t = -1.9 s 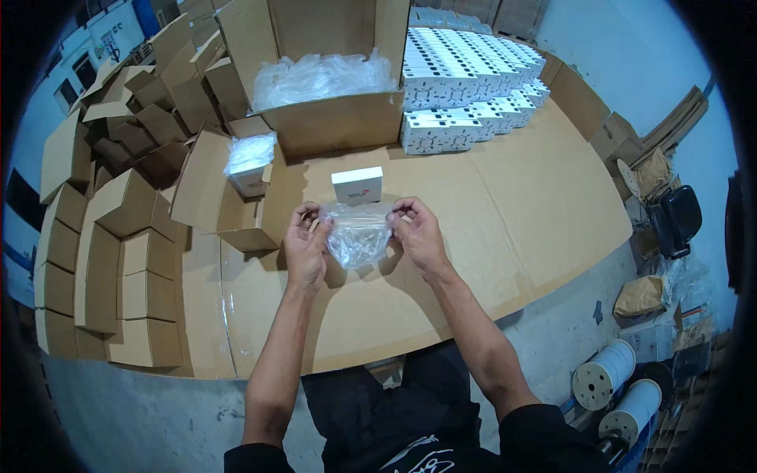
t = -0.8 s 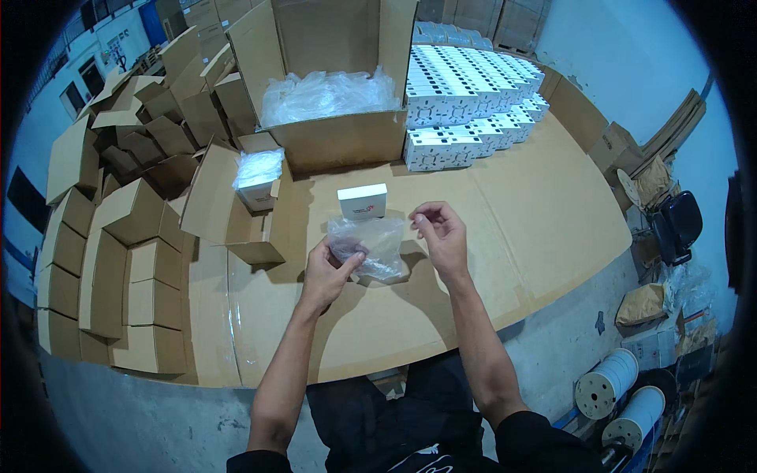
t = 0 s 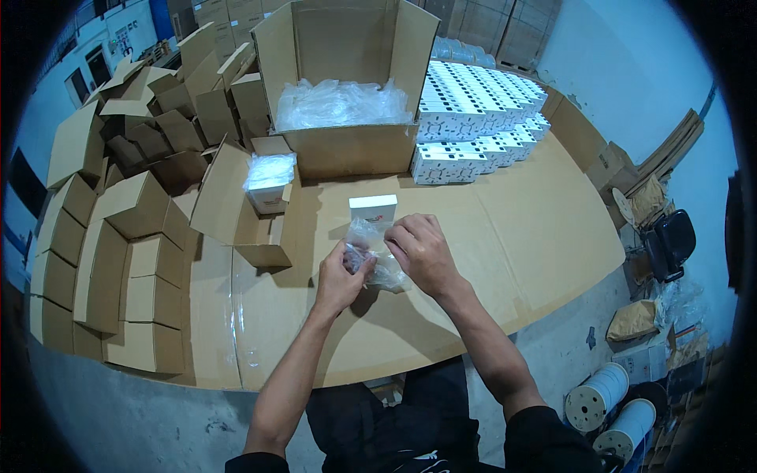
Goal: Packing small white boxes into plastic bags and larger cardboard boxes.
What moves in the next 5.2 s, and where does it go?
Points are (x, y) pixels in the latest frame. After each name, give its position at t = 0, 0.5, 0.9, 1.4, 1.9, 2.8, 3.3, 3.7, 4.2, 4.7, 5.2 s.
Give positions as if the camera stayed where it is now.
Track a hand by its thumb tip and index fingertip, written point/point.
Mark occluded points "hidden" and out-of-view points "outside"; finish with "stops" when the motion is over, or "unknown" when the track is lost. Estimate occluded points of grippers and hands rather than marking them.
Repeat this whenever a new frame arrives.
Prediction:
clear plastic bag: (373, 253) (373, 251) (374, 253) (375, 252) (378, 244) (374, 270) (375, 261) (370, 262) (373, 259) (375, 266) (372, 248)
left hand: (375, 261)/(365, 250) (373, 261)/(362, 252) (383, 276)/(371, 246) (386, 277)/(371, 241) (349, 247)/(363, 247) (384, 290)/(380, 279) (381, 280)/(376, 260) (377, 279)/(367, 255) (378, 275)/(361, 253) (376, 274)/(360, 251) (369, 271)/(361, 253)
right hand: (391, 243)/(391, 237) (385, 250)/(385, 237) (378, 241)/(375, 247) (380, 246)/(369, 236) (397, 242)/(369, 208) (387, 273)/(368, 260) (390, 246)/(383, 237) (373, 243)/(372, 246) (372, 238)/(370, 232) (365, 239)/(370, 242) (389, 223)/(384, 214)

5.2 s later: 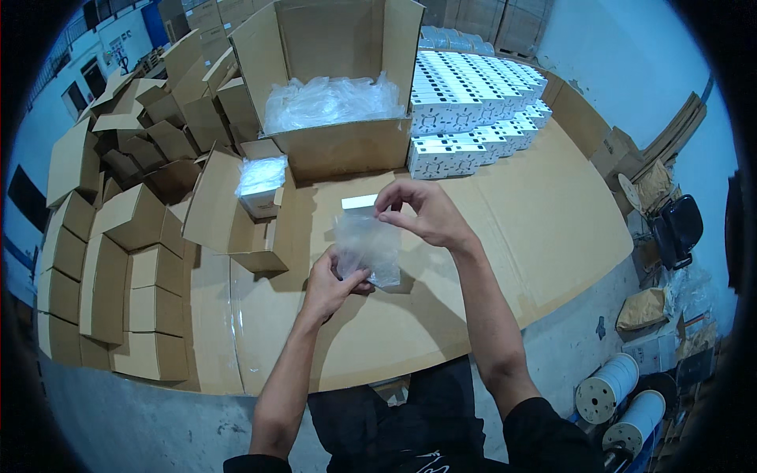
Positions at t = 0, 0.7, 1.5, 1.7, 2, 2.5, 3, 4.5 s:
clear plastic bag: (368, 248) (359, 245) (357, 237) (354, 239) (353, 238) (361, 243) (356, 238) (352, 223)
small white box with red logo: (364, 209) (364, 209) (383, 177) (377, 184) (372, 197) (365, 218) (355, 224) (358, 225)
left hand: (367, 271)/(358, 253) (357, 267)/(346, 251) (355, 263)/(341, 244) (352, 262)/(338, 245) (351, 262)/(336, 246) (356, 260)/(342, 240) (340, 231)/(337, 225) (313, 211)/(327, 199)
right hand: (383, 223)/(377, 213) (389, 212)/(381, 191) (406, 191)/(413, 187) (401, 194)/(409, 189) (398, 202)/(404, 195) (387, 210)/(394, 199) (376, 206)/(376, 196) (365, 224)/(366, 202)

